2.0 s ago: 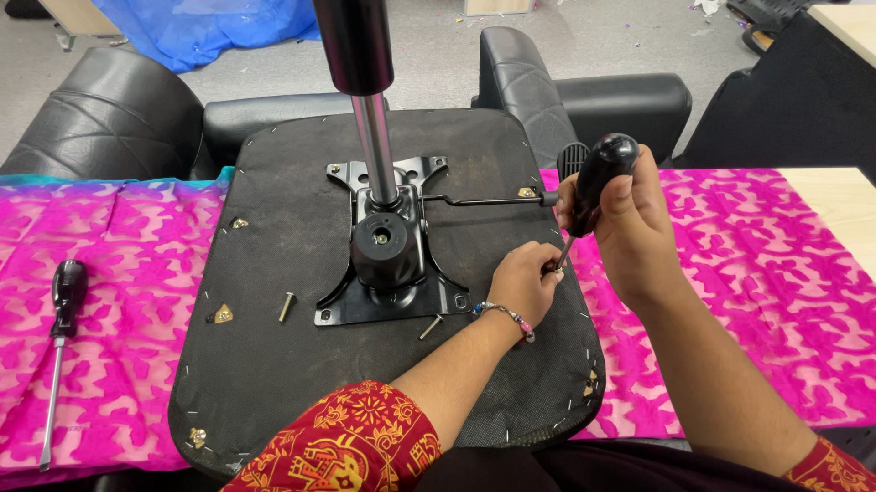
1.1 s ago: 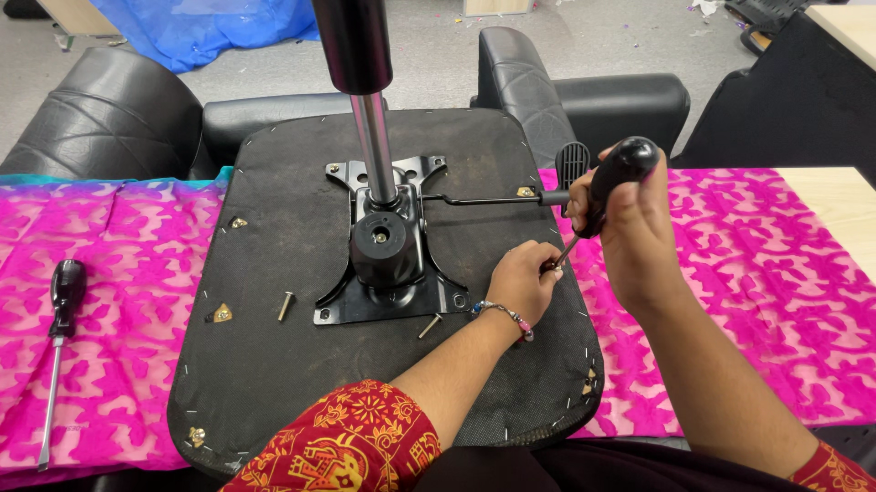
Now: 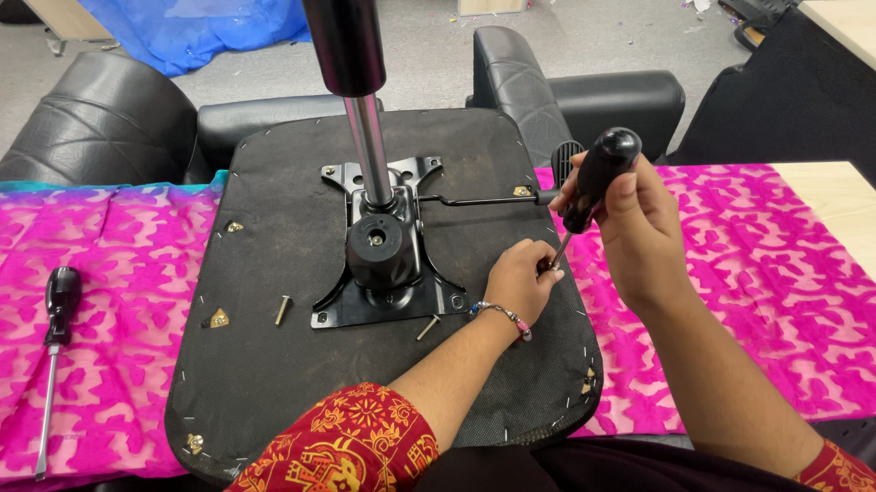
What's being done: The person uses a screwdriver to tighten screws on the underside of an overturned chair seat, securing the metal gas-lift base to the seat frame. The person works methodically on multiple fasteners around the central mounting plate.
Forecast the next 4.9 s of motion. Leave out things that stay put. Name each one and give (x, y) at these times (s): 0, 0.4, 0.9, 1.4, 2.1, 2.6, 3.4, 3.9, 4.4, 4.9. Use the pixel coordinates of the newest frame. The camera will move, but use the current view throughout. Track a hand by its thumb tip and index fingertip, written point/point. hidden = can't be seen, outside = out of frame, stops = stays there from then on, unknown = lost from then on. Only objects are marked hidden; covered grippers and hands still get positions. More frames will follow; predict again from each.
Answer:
right hand: (625, 174)/(579, 168) (655, 152)/(575, 165) (681, 171)/(590, 173) (676, 158)/(577, 191) (669, 177)/(591, 169) (658, 174)/(575, 175) (655, 175)/(574, 172) (665, 171)/(576, 201) (608, 186)/(583, 170) (626, 179)/(569, 183)

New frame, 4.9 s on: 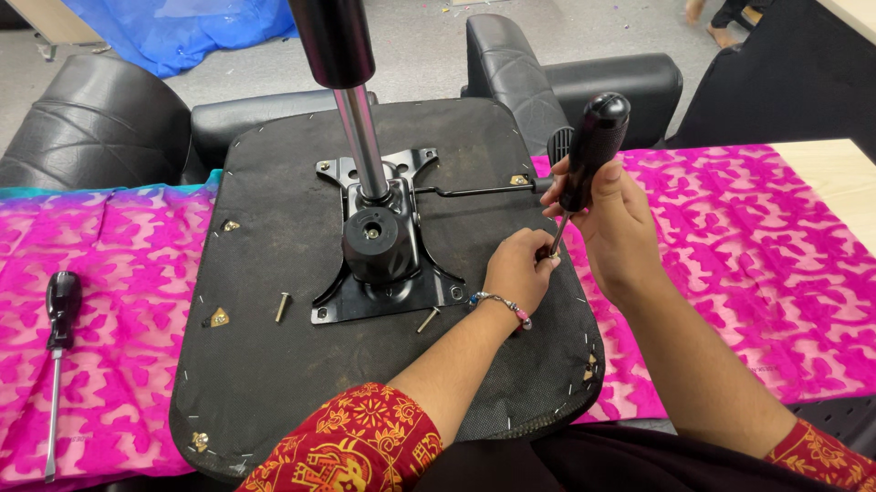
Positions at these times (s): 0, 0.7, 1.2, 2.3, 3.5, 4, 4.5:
black-handled Phillips screwdriver: (580, 175) (561, 181) (577, 174) (586, 171) (584, 172) (596, 171) (595, 173)
right hand: (617, 163)/(561, 170) (562, 187)/(551, 175) (571, 185)/(565, 158) (616, 167)/(571, 177) (590, 182)/(557, 189) (607, 175)/(558, 185) (597, 181)/(573, 179)

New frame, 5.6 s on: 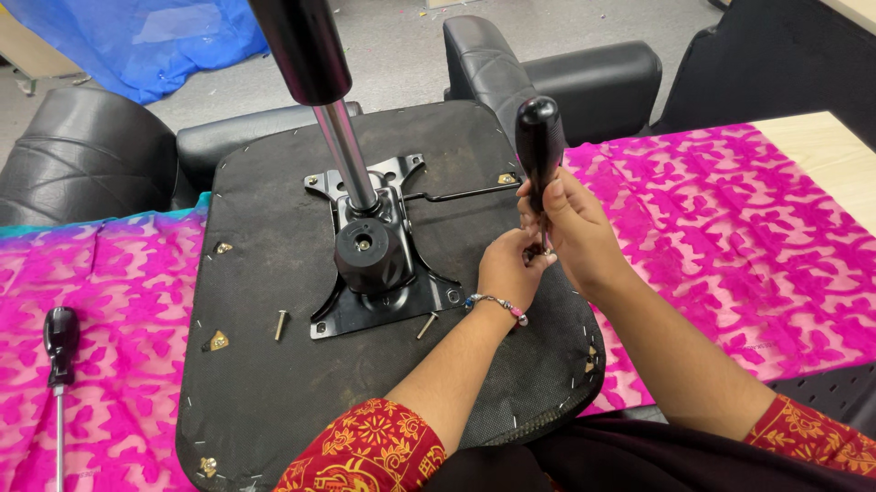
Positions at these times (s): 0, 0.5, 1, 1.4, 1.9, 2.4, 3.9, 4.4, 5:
black-handled Phillips screwdriver: (541, 175) (567, 162) (565, 172) (558, 169) (541, 184) (550, 176) (556, 164) (553, 163) (575, 175)
right hand: (557, 180)/(524, 193) (571, 171)/(545, 181) (587, 171)/(544, 193) (578, 158)/(539, 203) (561, 194)/(525, 199) (575, 168)/(531, 204) (572, 165)/(535, 188) (571, 166)/(535, 187) (596, 167)/(559, 216)

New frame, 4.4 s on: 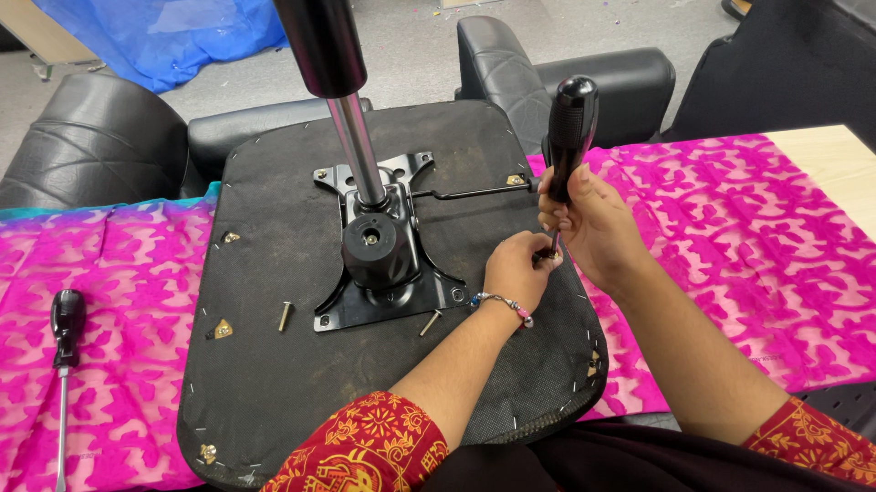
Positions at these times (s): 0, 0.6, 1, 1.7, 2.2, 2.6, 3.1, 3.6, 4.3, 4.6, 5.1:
black-handled Phillips screwdriver: (565, 163) (587, 176) (576, 171) (579, 171) (584, 168) (584, 166) (592, 159) (674, 190) (602, 255) (556, 259) (540, 265)
metal bolt: (549, 254) (547, 257) (547, 253) (551, 257) (552, 256) (551, 254) (548, 254) (533, 239) (462, 208) (469, 231) (488, 246)
left hand: (559, 258)/(551, 251) (563, 262)/(551, 254) (564, 260)/(545, 255) (566, 263)/(555, 252) (565, 262)/(556, 248) (565, 261)/(554, 250) (566, 261)/(553, 253) (555, 239)/(544, 238) (475, 204)/(471, 203) (482, 233)/(480, 228) (489, 246)/(481, 242)
right hand: (583, 166)/(546, 187) (609, 167)/(569, 216) (570, 187)/(554, 189) (600, 173)/(557, 193) (611, 154)/(555, 192) (568, 183)/(561, 183) (598, 169)/(558, 171) (651, 162)/(628, 197) (559, 222)/(549, 217) (521, 244)/(521, 229) (504, 247)/(504, 240)

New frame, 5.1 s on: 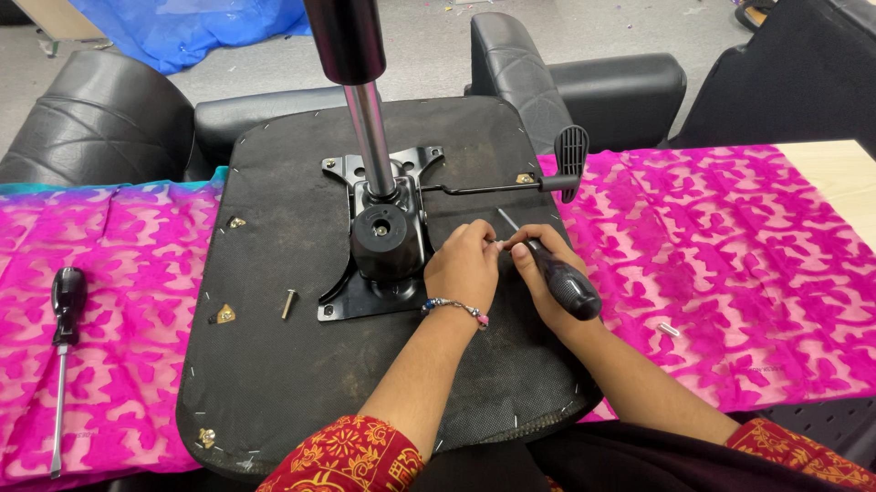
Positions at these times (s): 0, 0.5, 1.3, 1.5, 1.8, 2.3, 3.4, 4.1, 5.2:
black-handled Phillips screwdriver: (550, 267) (555, 266) (532, 260) (560, 257) (613, 234) (597, 117) (573, 122) (556, 122) (540, 106)
metal bolt: (498, 245) (509, 249) (505, 261) stops
left hand: (498, 245)/(490, 241) (513, 261)/(508, 241) (487, 263)/(485, 260) (497, 246)/(493, 235) (524, 192)/(522, 180) (539, 172)/(539, 161) (536, 184)/(524, 179) (529, 184)/(526, 174) (538, 161)/(524, 172)
right hand: (515, 247)/(515, 240) (517, 250)/(524, 240) (510, 251)/(519, 236) (526, 236)/(528, 218) (568, 207)/(549, 213) (568, 112)/(564, 127) (545, 122)/(546, 139) (527, 124)/(544, 129) (517, 140)/(525, 130)

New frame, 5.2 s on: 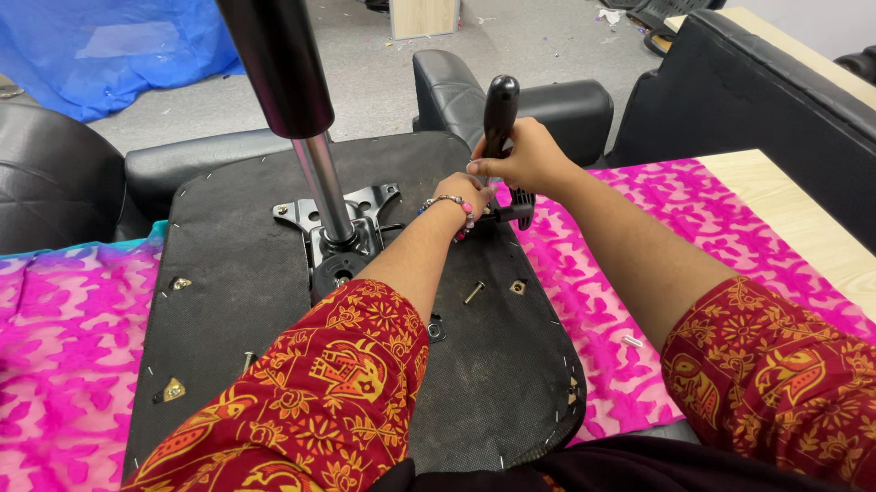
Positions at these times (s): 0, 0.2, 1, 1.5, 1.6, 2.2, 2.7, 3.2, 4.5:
right hand: (475, 171)/(482, 160) (475, 162)/(481, 159) (477, 145)/(483, 159) (471, 153)/(480, 164) (469, 154)/(476, 156) (465, 158)/(486, 138) (477, 150)/(488, 141) (479, 155)/(483, 148) (479, 128)/(512, 89)

